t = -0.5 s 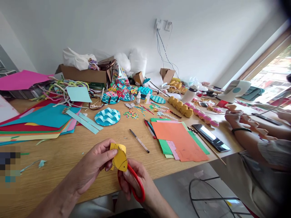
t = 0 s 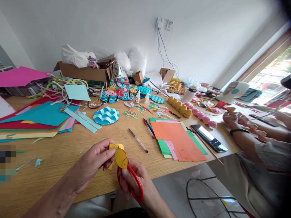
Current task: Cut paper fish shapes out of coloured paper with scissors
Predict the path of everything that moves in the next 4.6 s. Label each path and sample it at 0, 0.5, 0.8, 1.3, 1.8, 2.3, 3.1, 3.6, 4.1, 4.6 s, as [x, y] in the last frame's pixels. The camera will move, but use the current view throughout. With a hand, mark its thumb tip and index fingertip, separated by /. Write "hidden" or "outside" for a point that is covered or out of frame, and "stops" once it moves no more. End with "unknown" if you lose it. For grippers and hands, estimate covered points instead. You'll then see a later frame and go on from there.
red-handled scissors: [129, 176] [131, 177] [132, 177] [133, 178] [133, 178] [134, 179] [133, 180] [134, 181] [133, 182] [125, 167]
yellow paper fish: [120, 157] [121, 157] [122, 158] [120, 161] [121, 160] [123, 160] [123, 163] [123, 164] [121, 165] [113, 161]
left hand: [119, 148]/[116, 157] [121, 149]/[117, 157] [120, 149]/[117, 157] [120, 151]/[115, 159] [121, 151]/[117, 158] [122, 151]/[117, 159] [121, 152]/[115, 160] [123, 152]/[117, 160] [121, 153]/[116, 160] [113, 148]/[107, 155]
right hand: [121, 167]/[120, 176] [122, 167]/[122, 176] [123, 169]/[122, 177] [123, 169]/[124, 178] [123, 169]/[124, 178] [122, 169]/[124, 178] [120, 172]/[123, 177] [119, 171]/[127, 178] [118, 170]/[125, 178] [114, 161]/[123, 172]

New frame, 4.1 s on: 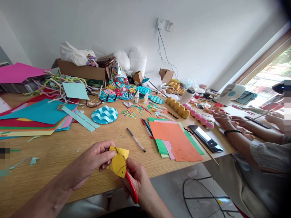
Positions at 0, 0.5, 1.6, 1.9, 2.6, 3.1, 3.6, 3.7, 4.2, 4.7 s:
red-handled scissors: [130, 180] [122, 166] [117, 117] [118, 119] [113, 121] [113, 123] [107, 130] [106, 131] [105, 131] [113, 121]
yellow paper fish: [119, 163] [110, 159] [103, 128] [102, 124] [95, 125] [93, 127] [78, 113] [78, 113] [77, 116] [94, 126]
left hand: [118, 152]/[114, 159] [110, 147]/[104, 154] [101, 123]/[103, 117] [106, 127]/[104, 132] [106, 127]/[102, 130] [104, 127]/[103, 128] [93, 110]/[90, 113] [93, 111]/[90, 113] [91, 113]/[89, 116] [106, 126]/[103, 132]
right hand: [115, 169]/[122, 177] [112, 160]/[120, 171] [109, 121]/[113, 117] [108, 120]/[114, 119] [103, 123]/[111, 121] [102, 124]/[110, 122] [99, 127]/[106, 132] [96, 128]/[105, 134] [96, 127]/[104, 134] [102, 125]/[109, 122]

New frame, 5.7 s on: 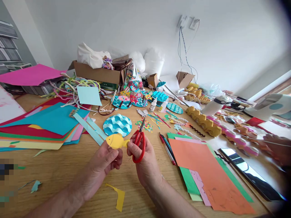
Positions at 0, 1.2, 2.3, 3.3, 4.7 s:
red-handled scissors: [139, 142] [118, 163] [116, 165] stops
yellow paper fish: [116, 142] [88, 136] [91, 140] [91, 140] [92, 137]
left hand: [119, 147]/[121, 144] [105, 139]/[103, 148] [107, 141]/[108, 149] [107, 142]/[108, 145] [105, 141]/[104, 149]
right hand: [128, 142]/[133, 139] [107, 159]/[118, 166] [104, 161]/[114, 168] [105, 159]/[115, 168] [105, 161]/[117, 170]

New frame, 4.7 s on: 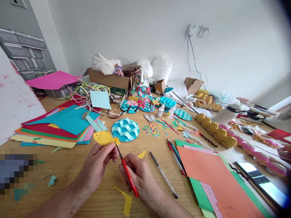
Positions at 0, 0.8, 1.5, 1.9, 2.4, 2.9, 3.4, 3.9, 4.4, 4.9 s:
yellow paper fish: [105, 138] [104, 138] [106, 138] [112, 145] [112, 153] [112, 155] [112, 155] [112, 155] [111, 157] [110, 158]
left hand: [116, 143]/[115, 151] [117, 142]/[115, 150] [113, 137]/[113, 138] [115, 136]/[111, 139] [119, 142]/[117, 142] [118, 142]/[115, 146] [118, 142]/[116, 145] [118, 142]/[116, 147] [119, 143]/[117, 147] [119, 145]/[117, 147]
right hand: [116, 162]/[126, 173] [116, 162]/[125, 173] [121, 162]/[127, 171] [122, 161]/[128, 169] [120, 159]/[127, 170] [120, 159]/[126, 170] [121, 159]/[127, 171] [117, 162]/[125, 170] stops

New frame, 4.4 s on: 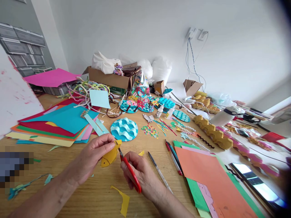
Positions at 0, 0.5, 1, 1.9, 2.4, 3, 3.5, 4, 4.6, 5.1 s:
red-handled scissors: [128, 168] [128, 168] [128, 169] [131, 166] [139, 154] [140, 152] [130, 162] [134, 158] [139, 155] [139, 154]
yellow paper fish: [110, 156] [109, 157] [107, 159] [106, 157] [116, 166] [119, 168] [114, 160] [113, 162] [125, 164] [123, 160]
left hand: [118, 142]/[116, 146] [118, 144]/[116, 146] [117, 146]/[114, 149] [115, 142]/[112, 147] [125, 152]/[121, 157] [127, 156]/[123, 159] [120, 146]/[117, 150] [120, 147]/[118, 151] [125, 152]/[121, 158] [120, 148]/[118, 153]
right hand: [117, 162]/[125, 170] [115, 163]/[124, 170] [116, 164]/[124, 171] [125, 157]/[125, 170] [125, 161]/[133, 152] [128, 157]/[135, 150] [122, 157]/[128, 164] [123, 159]/[130, 158] [127, 160]/[134, 152] [131, 148]/[134, 155]

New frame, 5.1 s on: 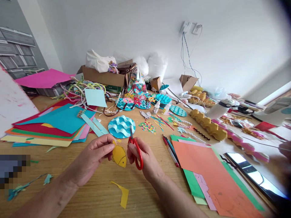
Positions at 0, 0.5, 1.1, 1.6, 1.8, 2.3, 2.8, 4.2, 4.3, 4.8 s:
red-handled scissors: [135, 148] [128, 162] [129, 163] [130, 163] [129, 163] [128, 163] [130, 157] [137, 144] [138, 144] [147, 138]
yellow paper fish: [119, 155] [115, 152] [117, 155] [114, 161] [113, 160] [112, 162] [110, 157] [76, 165] stops
left hand: [116, 144]/[114, 149] [114, 142]/[112, 148] [114, 144]/[112, 150] [114, 148]/[111, 154] [114, 147]/[111, 154] [113, 149]/[110, 154] [112, 145]/[107, 150] [81, 153]/[85, 152] [93, 165]/[98, 166] [115, 178]/[117, 185]
right hand: [127, 143]/[131, 150] [117, 158]/[123, 164] [117, 158]/[123, 165] [116, 160]/[126, 167] [115, 160]/[126, 167] [114, 162]/[126, 167] [120, 154]/[126, 159] [128, 151]/[133, 145] [129, 150]/[134, 145] [139, 141]/[143, 137]

